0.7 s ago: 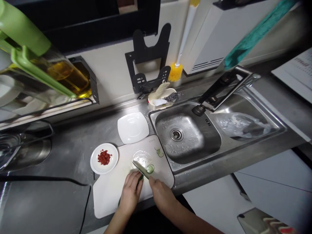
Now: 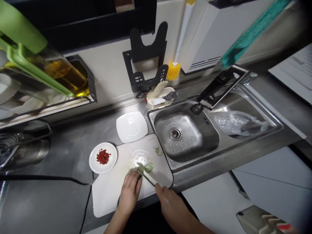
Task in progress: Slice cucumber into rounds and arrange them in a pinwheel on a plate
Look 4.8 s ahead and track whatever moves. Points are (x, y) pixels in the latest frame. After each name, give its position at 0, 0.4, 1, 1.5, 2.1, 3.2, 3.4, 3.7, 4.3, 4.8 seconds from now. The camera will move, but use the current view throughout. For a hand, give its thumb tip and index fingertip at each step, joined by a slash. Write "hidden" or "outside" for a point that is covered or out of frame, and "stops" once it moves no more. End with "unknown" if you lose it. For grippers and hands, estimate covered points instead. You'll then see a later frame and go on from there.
kitchen knife: (148, 178) (148, 179) (146, 176) (142, 170) (140, 167) (156, 172) (156, 173) (158, 180) (147, 176) (147, 178)
dark green cucumber: (134, 184) (135, 184) (134, 183) (134, 183) (134, 183) hidden hidden (130, 193) (133, 186) (133, 184)
round cucumber slice: hidden hidden hidden hidden hidden (151, 169) (152, 164) (151, 160) stops
left hand: (139, 179)/(141, 173) (140, 179)/(141, 174) (140, 179)/(141, 173) (139, 179)/(142, 173) (139, 179)/(141, 172) (151, 172)/(146, 170) (151, 166)/(147, 166) (149, 160)/(145, 162) (139, 179)/(140, 173) (139, 179)/(141, 174)
right hand: (167, 195)/(157, 186) (166, 195)/(156, 187) (163, 191)/(154, 186) (157, 183)/(150, 182) (153, 179)/(147, 176) (164, 177)/(160, 176) (166, 179)/(161, 178) (173, 190)/(165, 187) (163, 195)/(154, 186) (165, 198)/(155, 188)

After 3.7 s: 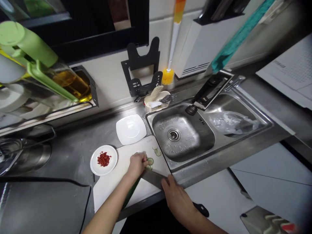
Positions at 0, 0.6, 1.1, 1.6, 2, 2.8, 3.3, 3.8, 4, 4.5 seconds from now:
kitchen knife: (157, 179) (146, 176) (147, 178) (147, 178) (147, 176) (143, 172) (139, 169) (142, 168) (145, 173) (147, 178)
dark green cucumber: (131, 192) (133, 185) stops
left hand: (148, 160)/(145, 162) (139, 179)/(140, 173) stops
right hand: (172, 187)/(164, 185) (162, 193)/(154, 185) (165, 196)/(155, 187) (165, 195)/(155, 188) (164, 193)/(155, 189) (158, 185)/(151, 185) (152, 180)/(147, 180) (158, 184)/(151, 180) (161, 190)/(154, 185) (164, 194)/(155, 188)

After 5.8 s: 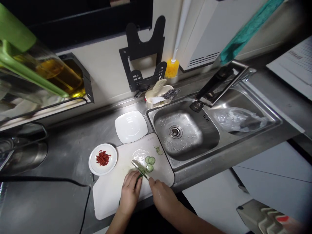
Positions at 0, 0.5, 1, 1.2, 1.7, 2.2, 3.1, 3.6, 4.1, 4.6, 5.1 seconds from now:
kitchen knife: (142, 171) (141, 167) (147, 175) (148, 177) (148, 177) (146, 175) (141, 169) (140, 168) (140, 167) (139, 168) (140, 177)
dark green cucumber: (135, 183) (135, 183) (135, 183) (135, 183) (134, 183) (135, 183) (134, 183) (134, 185) (129, 186) (95, 193) (95, 192)
left hand: (140, 178)/(141, 173) (139, 178)/(141, 173) (140, 179)/(141, 173) (140, 179)/(141, 174) (140, 179)/(141, 174) (140, 179)/(141, 174) (139, 178)/(141, 174) (140, 180)/(142, 174) (133, 188)/(134, 175) (97, 192)/(90, 181) (99, 188)/(87, 182)
right hand: (158, 185)/(151, 183) (156, 183)/(149, 178) (163, 191)/(155, 183) (164, 195)/(156, 188) (165, 194)/(156, 190) (163, 192)/(155, 188) (155, 183)/(149, 182) (154, 182)/(148, 179) (154, 181)/(148, 176) (152, 181)/(147, 175) (154, 184)/(148, 179)

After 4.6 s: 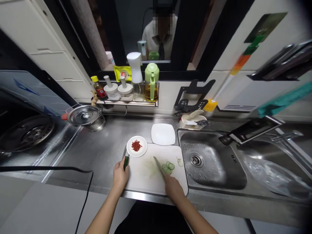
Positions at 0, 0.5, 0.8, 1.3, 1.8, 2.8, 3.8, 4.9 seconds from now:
kitchen knife: (160, 167) (160, 174) (162, 175) (172, 180) (164, 188) (162, 179) (160, 176) (165, 184)
dark green cucumber: (125, 166) (124, 166) (125, 167) (123, 173) stops
round cucumber slice: hidden hidden (163, 172) (167, 172) (155, 168) (153, 166) stops
left hand: (126, 166)/(124, 157) (127, 166)/(121, 157) (130, 166)/(123, 157) (166, 175)/(164, 169) (155, 166)/(156, 166) (152, 169)/(151, 163) (151, 168)/(151, 163) (150, 165)/(151, 165)
right hand: (169, 182)/(164, 177) (171, 184)/(166, 180) (177, 187)/(171, 182) (182, 189)/(174, 182) (179, 201)/(173, 198) (175, 193)/(167, 182) (172, 191)/(165, 181) (180, 204)/(172, 192)

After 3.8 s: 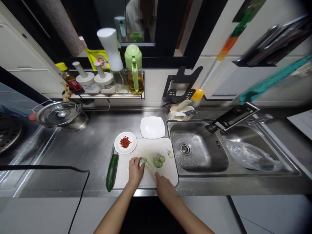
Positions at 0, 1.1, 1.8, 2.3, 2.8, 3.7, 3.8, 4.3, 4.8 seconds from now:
kitchen knife: (151, 170) (157, 177) (160, 179) (160, 179) (159, 177) (155, 173) (154, 173) (153, 171) (158, 178)
round cucumber slice: (144, 160) (144, 160) (136, 157) stops
round cucumber slice: hidden hidden (157, 163) (157, 164) (147, 164) stops
left hand: (142, 163)/(142, 158) (140, 160)/(142, 160) (155, 165)/(156, 162) (155, 166)/(156, 163) (146, 163)/(147, 161) (145, 166)/(145, 162) (145, 166)/(144, 162) (144, 166)/(144, 162) (144, 163)/(145, 165)
right hand: (163, 183)/(156, 174) (171, 194)/(163, 183) (174, 196)/(165, 185) (174, 197)/(165, 185) (175, 196)/(166, 184) (168, 187)/(160, 177) (167, 187)/(160, 177) (166, 186)/(159, 176) (173, 194)/(165, 183)

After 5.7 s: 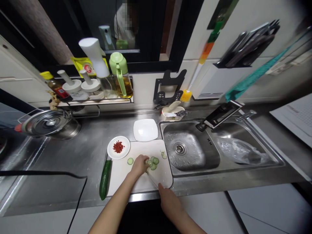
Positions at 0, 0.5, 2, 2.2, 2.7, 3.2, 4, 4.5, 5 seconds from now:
kitchen knife: (154, 179) (154, 179) (148, 173) (150, 174) (153, 179) (153, 178) (154, 179) (154, 178) (153, 176)
round cucumber slice: (149, 162) (147, 163) (142, 165) (142, 165) (133, 161) (132, 161) stops
round cucumber slice: hidden hidden hidden hidden hidden hidden (152, 160) (142, 166) (143, 165)
left hand: (147, 164)/(149, 159) (145, 164)/(147, 163) (140, 168)/(140, 163) (139, 168)/(140, 164) (132, 162)/(132, 162) (139, 160)/(140, 158) (149, 161)/(150, 160) (139, 165)/(145, 165) (142, 168)/(141, 164)
right hand: (167, 196)/(159, 185) (167, 196)/(160, 184) (160, 186)/(154, 177) (162, 189)/(156, 179) (168, 197)/(160, 183) stops

